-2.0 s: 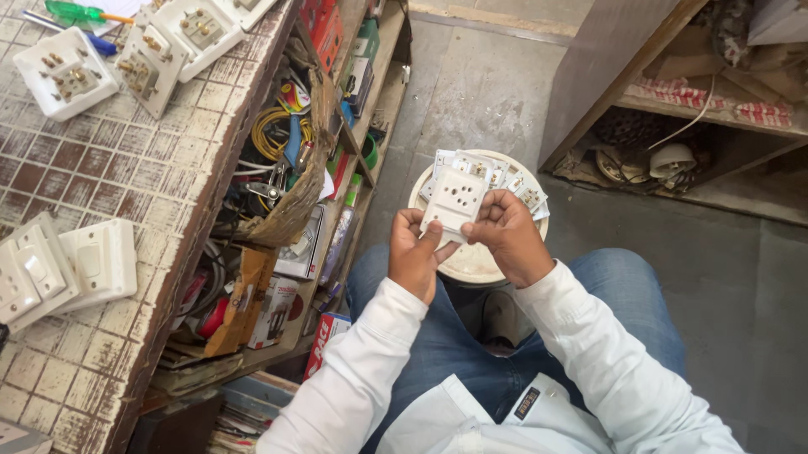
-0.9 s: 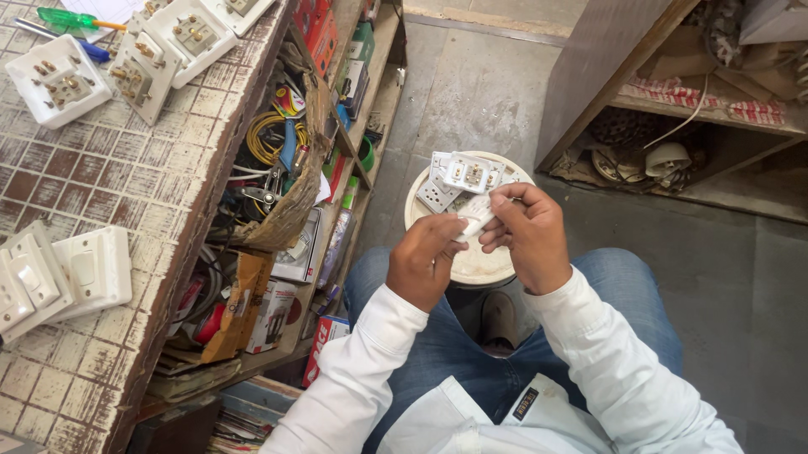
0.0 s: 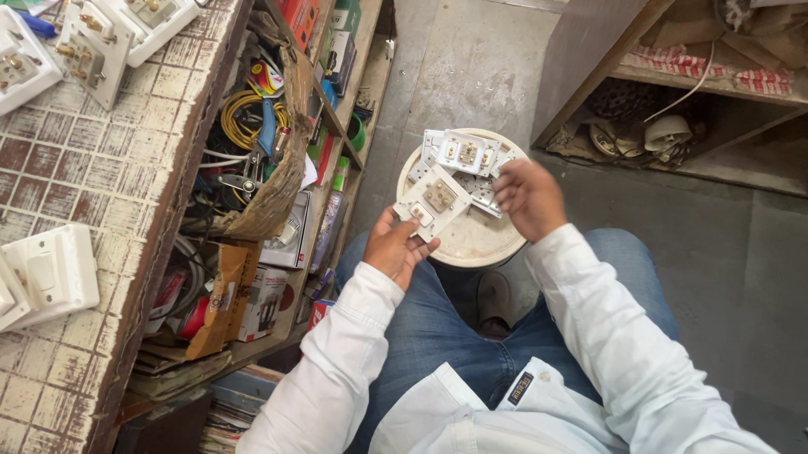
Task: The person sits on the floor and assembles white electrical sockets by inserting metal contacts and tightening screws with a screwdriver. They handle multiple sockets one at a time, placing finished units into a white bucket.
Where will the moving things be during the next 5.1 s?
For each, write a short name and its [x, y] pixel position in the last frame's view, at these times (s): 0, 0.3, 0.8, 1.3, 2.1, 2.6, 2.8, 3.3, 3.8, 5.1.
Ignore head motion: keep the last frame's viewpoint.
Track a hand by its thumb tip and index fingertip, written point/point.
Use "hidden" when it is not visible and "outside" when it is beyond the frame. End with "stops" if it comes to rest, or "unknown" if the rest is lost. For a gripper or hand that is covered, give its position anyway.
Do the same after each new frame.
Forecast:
white switch-socket plate: [433, 203] [426, 198] [418, 191] [423, 194] [419, 192] [427, 193] [427, 193] [420, 187] [420, 197] [424, 232]
left hand: [415, 221]/[413, 203] [410, 218]/[406, 200] [408, 215]/[398, 199] [414, 216]/[401, 198] [407, 211]/[399, 196] [412, 212]/[405, 195] [412, 213]/[406, 196] [405, 209]/[398, 193] [397, 207]/[397, 192] [413, 219]/[412, 211]
right hand: [508, 168]/[499, 173] [459, 232]/[458, 229] [463, 197]/[464, 198] [435, 217]/[440, 213] [434, 230]/[434, 224] [437, 229]/[437, 223] [438, 228]/[438, 222] [454, 218]/[452, 214] [442, 223]/[439, 214] [428, 218]/[423, 210]

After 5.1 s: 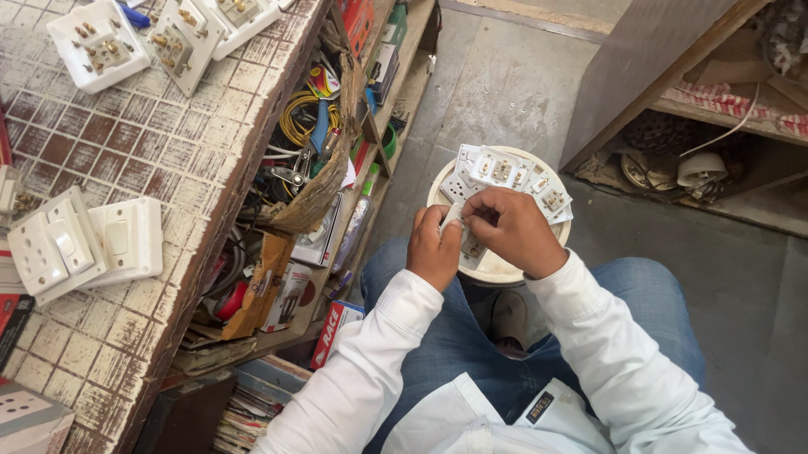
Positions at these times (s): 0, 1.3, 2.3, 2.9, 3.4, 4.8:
white switch-socket plate: [465, 236] [487, 241] [484, 241] [483, 240] [481, 240] [499, 235]
left hand: [454, 223]/[453, 215] [467, 220]/[479, 216] [467, 221]/[480, 216] [466, 220]/[480, 216] [464, 221]/[476, 217] [480, 232]/[489, 206]
right hand: [472, 222]/[468, 214] [513, 218]/[503, 230] [508, 220]/[496, 230] [507, 217]/[496, 230] [503, 215]/[492, 229] [531, 234]/[522, 218]

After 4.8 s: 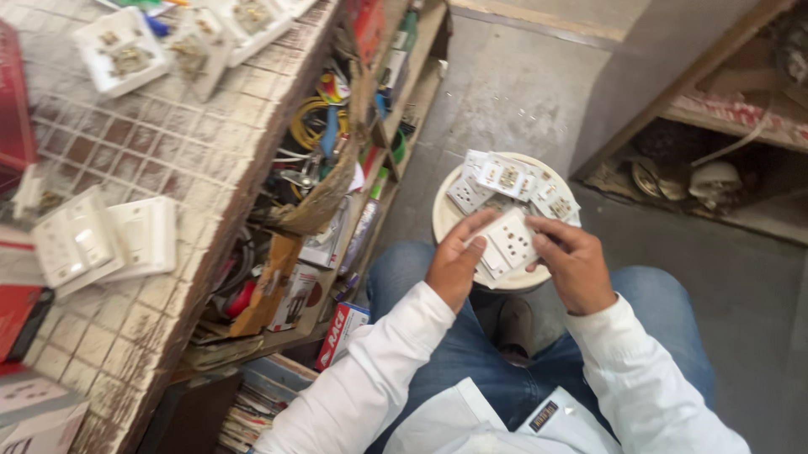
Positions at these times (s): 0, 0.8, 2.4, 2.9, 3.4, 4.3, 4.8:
white switch-socket plate: [505, 242] [495, 250] [499, 235] [491, 231] [471, 211] [481, 214] [495, 223]
green-handled screwdriver with yellow shaft: [151, 4] [151, 4] hidden [499, 213] [463, 198] [491, 210] [515, 219]
left hand: [486, 239]/[495, 214] [487, 245]/[478, 210] [476, 203]/[478, 199] [478, 208]/[494, 207] [435, 193]/[451, 194] [445, 196]/[465, 197] [471, 207]/[485, 207]
right hand: [537, 242]/[528, 226] [532, 240]/[528, 232] outside [507, 232]/[505, 235] [554, 222]/[547, 223] [545, 242]/[541, 231] [537, 244]/[537, 232]

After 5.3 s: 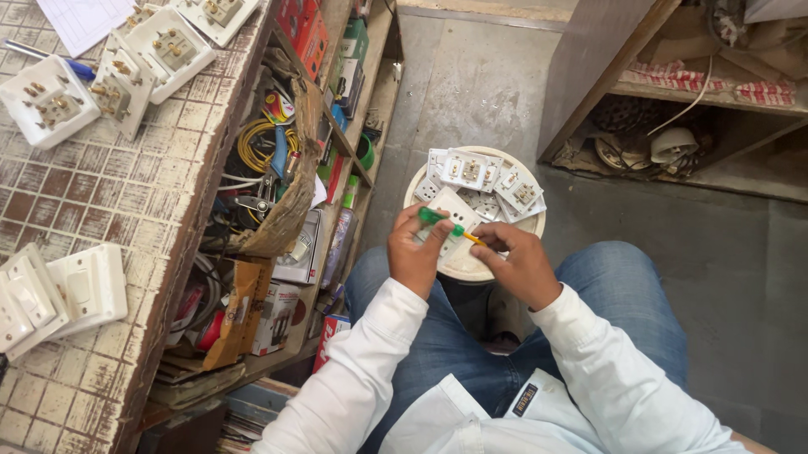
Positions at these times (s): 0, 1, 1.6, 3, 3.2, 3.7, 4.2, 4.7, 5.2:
white switch-socket plate: [448, 223] [480, 236] [456, 214] [458, 216] [459, 215] [459, 218] [465, 223] stops
green-handled screwdriver with yellow shaft: [460, 231] [498, 194] [521, 171] [511, 236] [512, 233] [518, 241] [516, 235] stops
left hand: [453, 226]/[446, 219] [477, 239]/[469, 212] [465, 222]/[460, 198] [470, 230]/[462, 207] [471, 231]/[462, 207] [469, 230]/[461, 208] [470, 231]/[463, 203] [471, 225]/[461, 209] [470, 226]/[461, 212]
right hand: [473, 250]/[476, 234] [491, 212]/[500, 206] [549, 202]/[548, 173] [520, 244]/[530, 240] [524, 243]/[533, 238] [517, 246]/[526, 234] [526, 239]/[527, 241] [521, 242]/[527, 230] [520, 242]/[525, 233]

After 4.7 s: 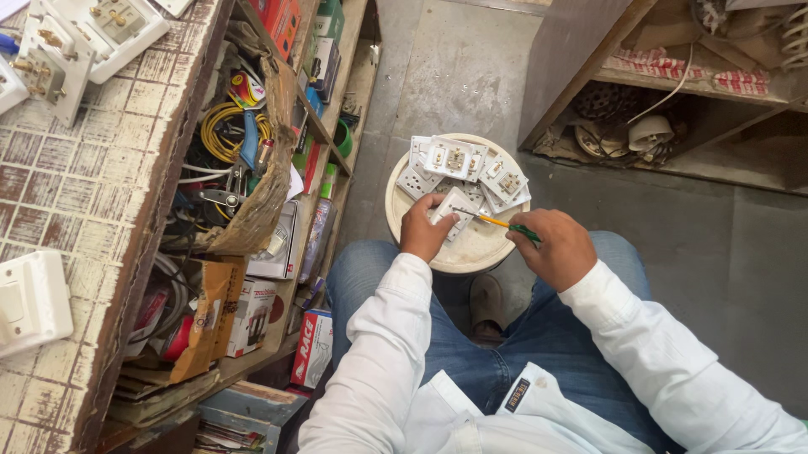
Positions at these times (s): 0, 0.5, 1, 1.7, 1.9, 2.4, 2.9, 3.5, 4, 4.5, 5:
green-handled screwdriver with yellow shaft: [502, 224] [500, 224] [496, 223] [496, 227] [500, 233] [489, 229] [504, 205] [512, 208] [510, 211] [506, 214] [505, 216]
left hand: [456, 217]/[446, 200] [456, 218]/[446, 204] [454, 220]/[446, 205] [454, 219]/[449, 201] [454, 220]/[450, 201] [452, 218]/[449, 203] [464, 221]/[446, 187] [462, 208]/[452, 182] [464, 212]/[451, 189] stops
right hand: [509, 236]/[515, 224] [507, 236]/[513, 226] [504, 237]/[507, 227] [504, 238]/[515, 231] [504, 243]/[515, 221] [498, 247]/[503, 238] [493, 219]/[499, 211] [521, 221]/[519, 206] [517, 223]/[521, 210] [511, 225]/[517, 201] [512, 229]/[526, 222]

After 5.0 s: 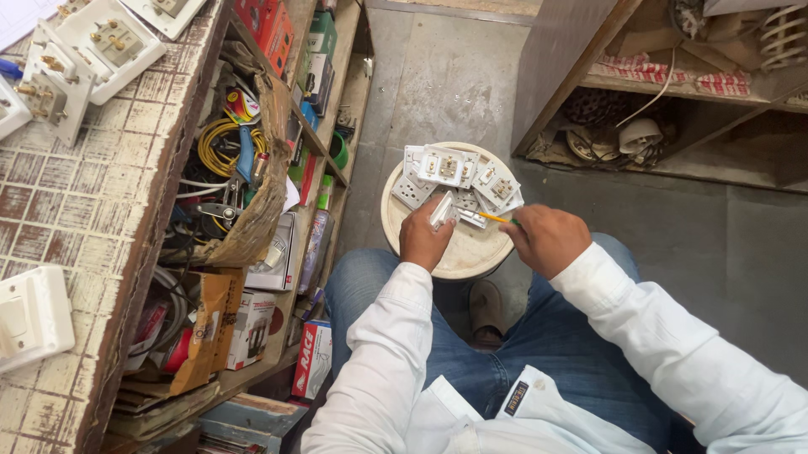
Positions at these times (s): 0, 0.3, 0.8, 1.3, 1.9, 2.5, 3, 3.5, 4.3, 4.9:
green-handled screwdriver with yellow shaft: [497, 219] [499, 220] [501, 227] [493, 225] [512, 222] [495, 224] [491, 231] [491, 226] [494, 237] [493, 238]
right hand: [505, 232]/[519, 224] [504, 232]/[517, 225] [503, 230]/[513, 213] [500, 242]/[509, 236] [523, 236]/[526, 224] [500, 238]/[503, 224] [496, 237]/[504, 220] [500, 237]/[510, 229] [495, 248]/[500, 237] [494, 248]/[495, 234]

